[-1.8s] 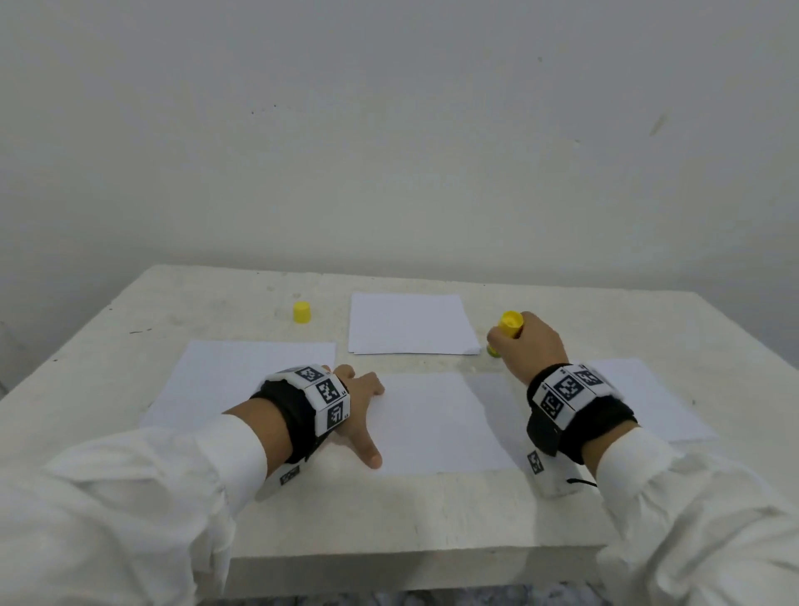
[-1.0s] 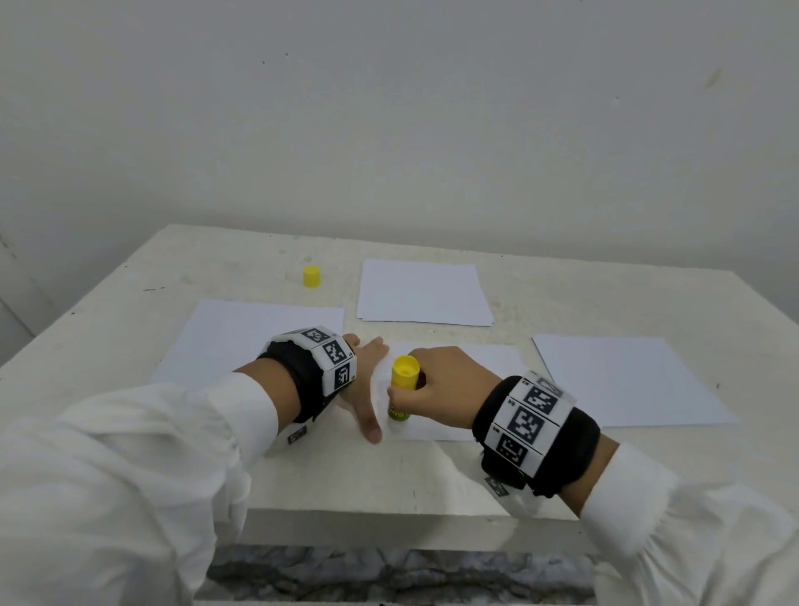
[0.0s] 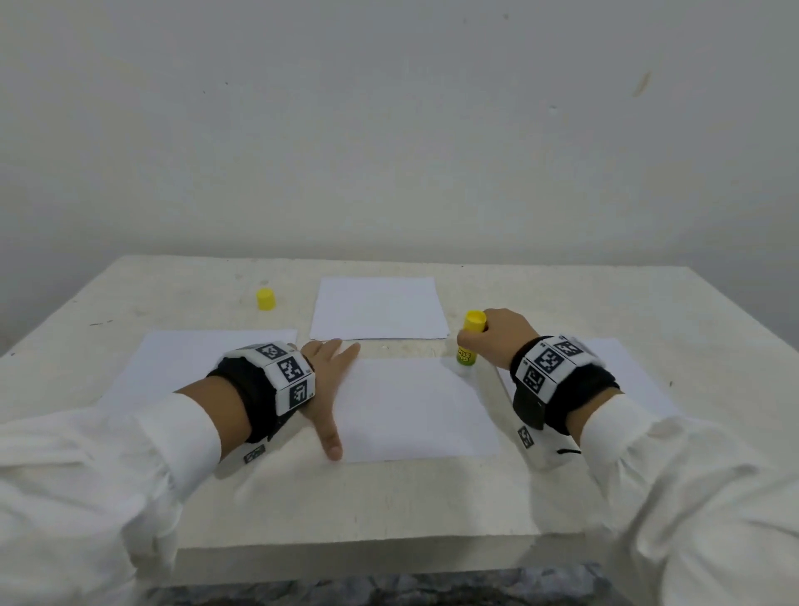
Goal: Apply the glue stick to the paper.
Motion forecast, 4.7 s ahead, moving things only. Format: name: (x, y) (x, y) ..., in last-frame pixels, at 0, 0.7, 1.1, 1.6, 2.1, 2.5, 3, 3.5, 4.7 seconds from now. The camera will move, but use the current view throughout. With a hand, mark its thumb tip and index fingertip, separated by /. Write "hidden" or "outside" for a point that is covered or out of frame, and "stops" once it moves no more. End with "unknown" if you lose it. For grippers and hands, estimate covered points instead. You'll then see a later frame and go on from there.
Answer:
yellow glue stick: (471, 337) (496, 386) (520, 316) (480, 311) stops
white paper sheet: (194, 369) (194, 369) (194, 369) (194, 369) (194, 369) (194, 369) (194, 369) (200, 367) (186, 349)
left hand: (342, 454)/(354, 342) (444, 422)/(443, 364) (447, 423)/(438, 367) (432, 418)/(435, 375) (363, 381)/(378, 379) (177, 397)/(178, 352) (175, 392)/(179, 348) (176, 395)/(174, 349) (104, 390)/(122, 371)
right hand: (462, 336)/(484, 339) (485, 389)/(501, 393) (515, 330)/(515, 315) (473, 324)/(480, 314) (472, 364)/(486, 360) (262, 370)/(305, 361) (249, 388)/(295, 345) (233, 383)/(256, 368) (246, 366)/(254, 366)

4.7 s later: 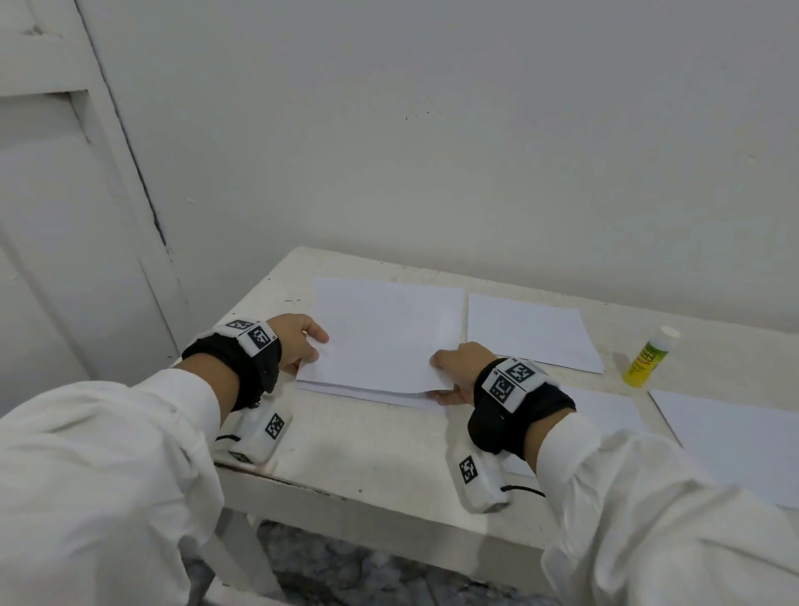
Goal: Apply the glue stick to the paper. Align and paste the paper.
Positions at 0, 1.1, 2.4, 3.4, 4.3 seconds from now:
white paper sheet: (383, 336) (576, 423) (583, 429) (528, 428) (528, 428)
left hand: (309, 357)/(322, 344) (502, 450)/(509, 442) (503, 456)/(506, 446) (498, 458)/(492, 381) (609, 490)/(581, 395)
right hand: (429, 361)/(434, 362) (635, 461)/(659, 470) (655, 482)/(684, 478) (520, 470)/(538, 421) (629, 498)/(603, 396)

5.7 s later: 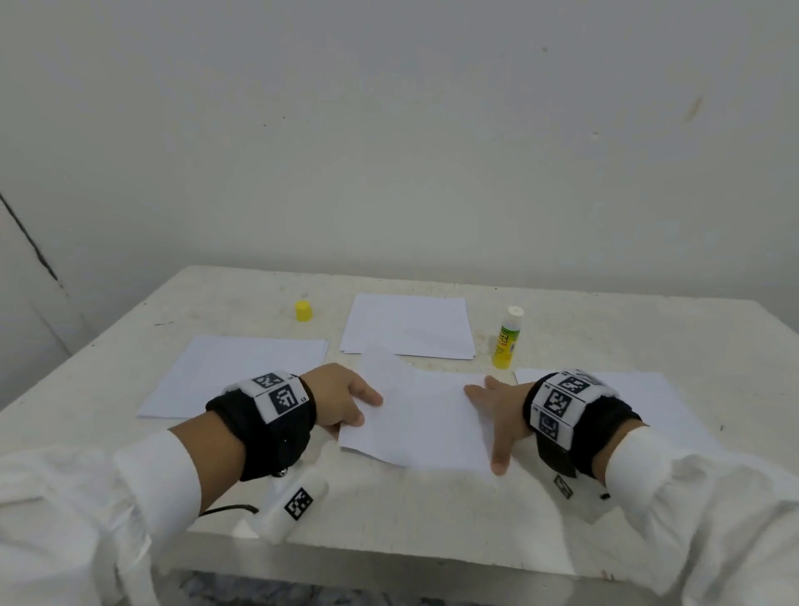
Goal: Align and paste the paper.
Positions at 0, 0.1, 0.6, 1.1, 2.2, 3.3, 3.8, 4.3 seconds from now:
white paper sheet: (422, 415) (414, 393) (405, 313) (404, 325) stops
white paper sheet: (637, 402) (637, 402) (637, 402) (637, 402) (637, 402) (611, 415) (617, 411) (587, 411)
left hand: (357, 422)/(378, 402) (348, 395)/(372, 381) (351, 319)/(359, 304) (352, 333)/(351, 329) (575, 429)/(536, 395) (567, 421)/(577, 407) (552, 425)/(560, 415) (514, 427)/(518, 399)
right hand: (490, 465)/(471, 386) (467, 427)/(467, 380) (453, 321)/(455, 324) (444, 343)/(450, 336) (612, 457)/(656, 456) (630, 457)/(658, 430) (628, 506)/(604, 463) (692, 475)/(681, 450)

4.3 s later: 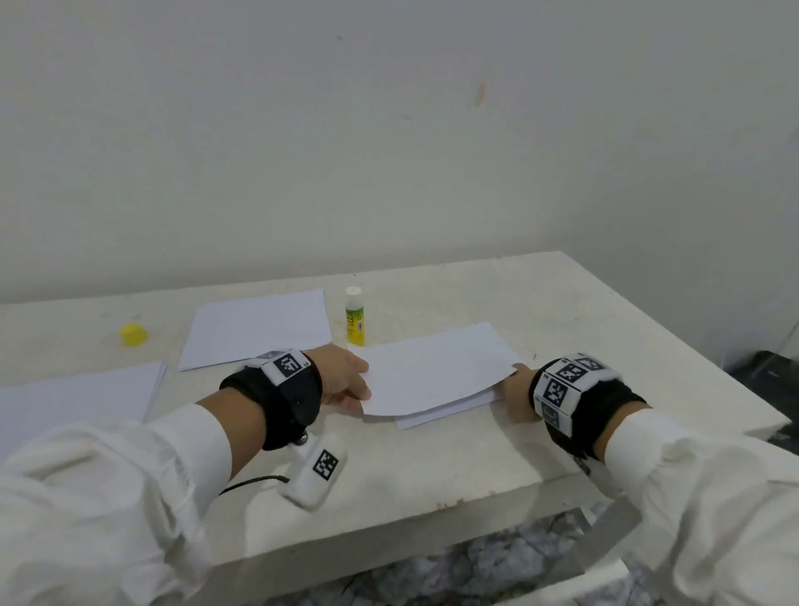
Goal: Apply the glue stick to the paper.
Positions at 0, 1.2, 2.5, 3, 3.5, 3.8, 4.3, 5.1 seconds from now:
yellow glue stick: (355, 316) (282, 318) (190, 371) (158, 427) (311, 406) (325, 341) (328, 340) (349, 323)
white paper sheet: (431, 369) (313, 421) stops
left hand: (362, 400)/(368, 373) (199, 462)/(217, 404) (178, 484)/(200, 384) (176, 481)/(201, 392) (174, 484)/(203, 386) (179, 485)/(222, 391) (305, 422)/(320, 368) (301, 423)/(316, 370)
right hand: (511, 401)/(507, 382) (277, 322)/(287, 306) (190, 371)/(211, 369) (162, 429)/(182, 425) (305, 410)/(325, 402) (326, 342)/(341, 343) (324, 340)/(340, 338) (360, 338)/(360, 323)

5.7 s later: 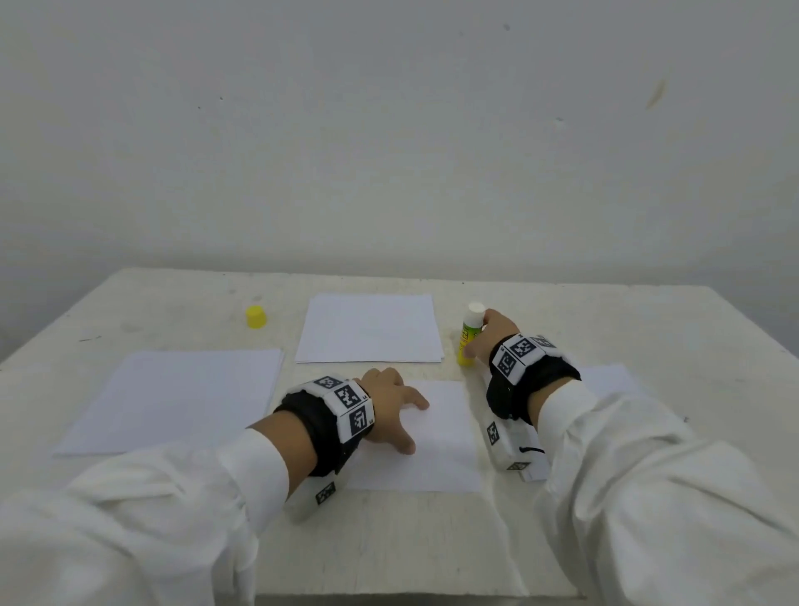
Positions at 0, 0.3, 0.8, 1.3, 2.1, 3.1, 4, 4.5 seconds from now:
white paper sheet: (178, 397) (178, 397) (178, 397) (178, 397) (160, 398) (197, 372) (373, 426) (374, 428)
left hand: (415, 446)/(427, 400) (403, 436)/(417, 382) (174, 416)/(166, 383) (150, 427)/(147, 388) (141, 430)/(107, 376) (122, 415)/(134, 400) (302, 459)/(308, 449) (302, 463)/(310, 449)
right hand: (467, 348)/(477, 325) (476, 357)/(496, 343) (249, 401)/(294, 383) (223, 420)/(275, 367) (220, 407)/(231, 397) (272, 402)/(292, 393) (451, 463)/(463, 449) (453, 464)/(462, 450)

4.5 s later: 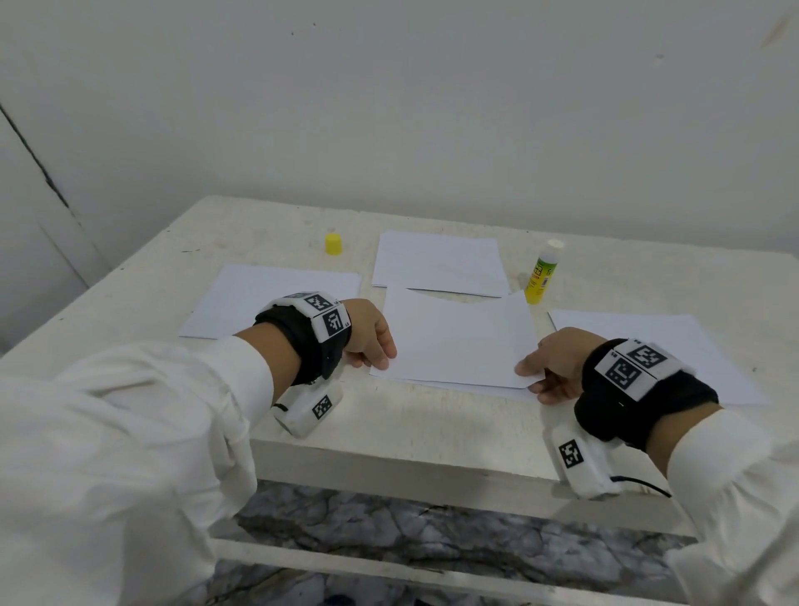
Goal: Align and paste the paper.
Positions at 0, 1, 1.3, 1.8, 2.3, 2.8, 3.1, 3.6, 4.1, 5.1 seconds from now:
white paper sheet: (456, 339) (458, 341) (458, 342) (458, 344) (456, 345) (451, 352) (451, 352) (451, 352) (451, 352) (438, 270)
left hand: (385, 366)/(391, 356) (383, 370)/(390, 358) (382, 371)/(390, 358) (381, 371)/(388, 358) (384, 369)/(395, 339) (383, 372)/(403, 307) (385, 371)/(396, 295) (517, 409)/(512, 322) (423, 382)/(392, 297) (380, 266)/(390, 252)
right hand: (523, 380)/(532, 368) (528, 382)/(547, 376) (530, 385)/(549, 375) (529, 389)/(551, 373) (526, 387)/(545, 375) (397, 352)/(408, 314) (507, 387)/(511, 308) (511, 407)/(520, 343) (513, 406)/(529, 354) (488, 285)/(497, 280)

